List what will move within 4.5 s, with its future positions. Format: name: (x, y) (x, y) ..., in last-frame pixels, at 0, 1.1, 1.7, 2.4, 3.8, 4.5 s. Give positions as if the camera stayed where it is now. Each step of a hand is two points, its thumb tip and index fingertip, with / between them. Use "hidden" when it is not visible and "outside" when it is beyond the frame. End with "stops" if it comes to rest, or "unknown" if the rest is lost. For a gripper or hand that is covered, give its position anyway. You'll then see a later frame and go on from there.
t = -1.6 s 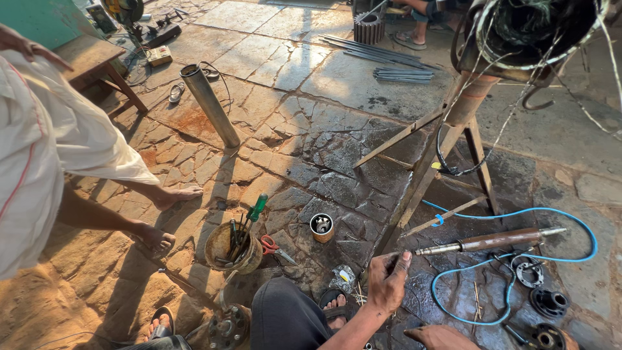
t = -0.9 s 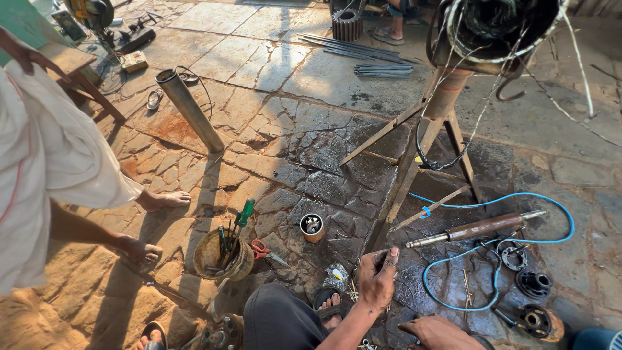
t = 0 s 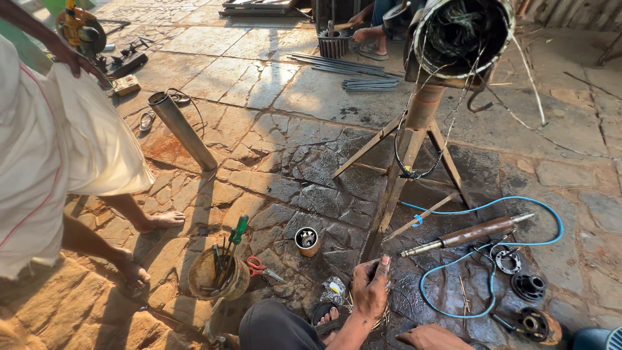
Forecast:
left hand: (385, 257)/(379, 285) (384, 257)/(378, 285) (384, 260)/(380, 287) (387, 261)/(384, 287) (409, 272)/(402, 274) (406, 274)/(402, 272)
right hand: (414, 343)/(398, 335) (409, 344)/(397, 337) (408, 343)/(397, 338) (408, 344)/(394, 337) (421, 333)/(403, 321) (418, 333)/(407, 328)

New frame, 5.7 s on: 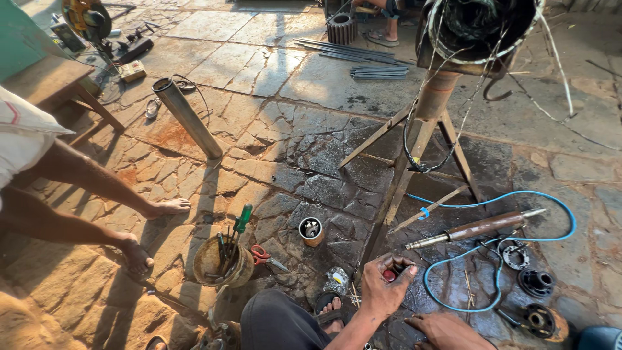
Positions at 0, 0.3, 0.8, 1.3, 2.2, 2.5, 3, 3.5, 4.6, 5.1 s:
left hand: (415, 269)/(409, 270) (413, 267)/(409, 266) (411, 272)/(408, 270) (411, 270)/(412, 265) (415, 277)/(411, 282) (416, 276)/(408, 281) (399, 272)/(392, 269) (407, 279)/(402, 275) (402, 285)/(407, 285) (413, 270)/(401, 277)
right hand: (424, 348)/(407, 319) (426, 349)/(412, 322) outside/(406, 321) outside/(406, 322) (422, 349)/(408, 323) (425, 348)/(407, 322) (421, 347)/(407, 323) (420, 335)/(405, 325) unknown

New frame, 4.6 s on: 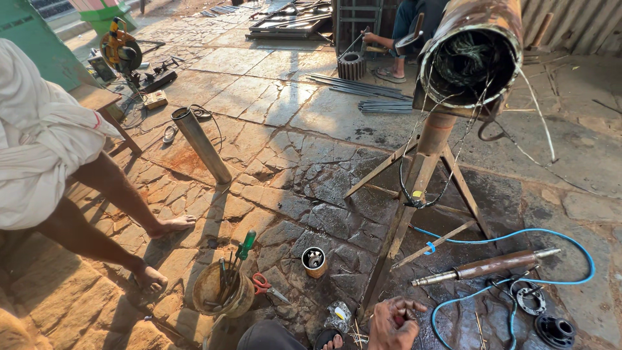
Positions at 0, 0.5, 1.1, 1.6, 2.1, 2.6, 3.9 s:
small black tape roll with red core: (398, 318) (399, 311) (399, 309) (393, 306) (399, 311) (393, 304) (424, 327)
left hand: (408, 321)/(413, 321) (419, 304)/(407, 312) (420, 304)/(407, 323) (414, 301)/(406, 318) (419, 304)/(415, 320) (413, 296)/(406, 314) (448, 329)/(440, 339)

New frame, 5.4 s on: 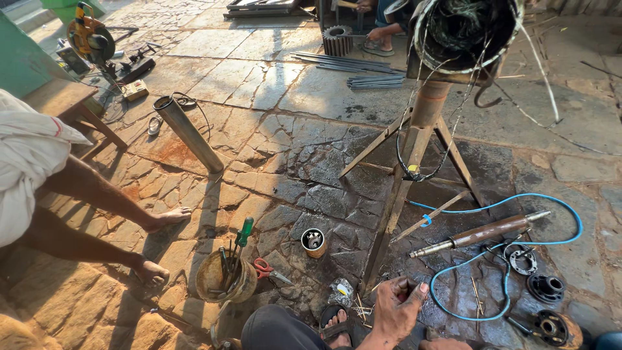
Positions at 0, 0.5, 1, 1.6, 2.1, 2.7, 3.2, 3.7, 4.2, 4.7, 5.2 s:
left hand: (424, 285)/(418, 304) (421, 284)/(415, 301) (421, 283)/(417, 300) (420, 282)/(415, 300) (419, 281)/(414, 300) (420, 281)/(415, 299) (424, 286)/(416, 302) (429, 297)/(418, 313) (429, 300)/(421, 319) (426, 295)/(419, 308) (413, 279)/(408, 296)
right hand: outside outside outside outside/(423, 347) outside/(422, 347) outside/(420, 347) outside outside outside outside (435, 310)/(446, 280)

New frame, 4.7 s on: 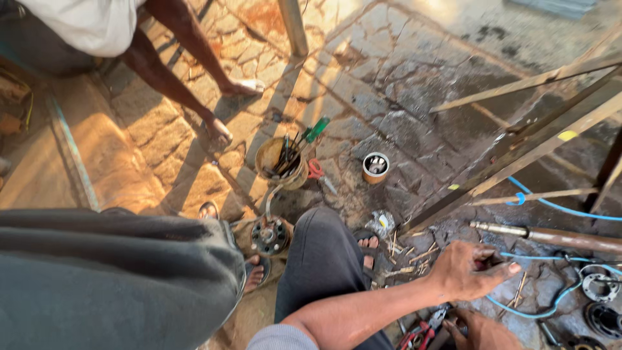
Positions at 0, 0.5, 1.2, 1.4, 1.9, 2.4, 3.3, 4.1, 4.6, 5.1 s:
small black tape roll with red core: (485, 262) (472, 246) stops
left hand: (514, 272)/(491, 278) (504, 250)/(482, 262) (485, 236)/(487, 258) (491, 235)/(489, 259) (497, 237)/(491, 263) (497, 239)/(491, 264) (493, 241)/(489, 264) stops
right hand: (447, 326)/(452, 312) (498, 286)/(526, 265) (582, 266)/(558, 247) (589, 266)/(558, 246) (589, 266)/(552, 247) (558, 266)/(528, 252) (569, 261)/(568, 279) unknown

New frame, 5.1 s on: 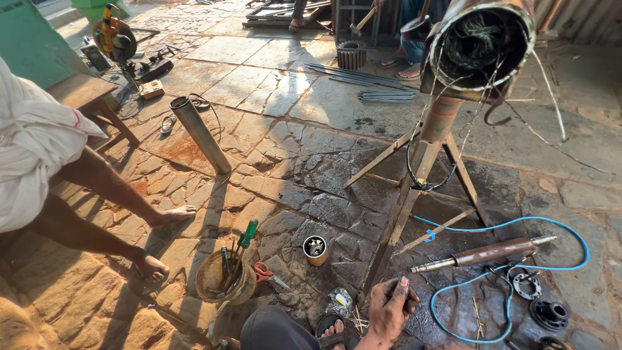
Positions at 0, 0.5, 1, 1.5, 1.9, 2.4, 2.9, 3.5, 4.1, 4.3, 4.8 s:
small black tape roll with red core: (393, 291) (381, 282) (381, 283) (382, 284) (384, 287) (381, 294) (400, 301) (397, 301) (391, 301) (388, 301) (387, 299)
left hand: (404, 280)/(414, 301) (394, 271)/(403, 291) (395, 272)/(404, 292) (394, 273)/(405, 293) (397, 275)/(406, 296) (398, 286)/(406, 296) (414, 291)/(413, 309) (408, 298)/(403, 316) (408, 291)/(399, 315) (405, 290)/(396, 315) (401, 285)/(399, 311)

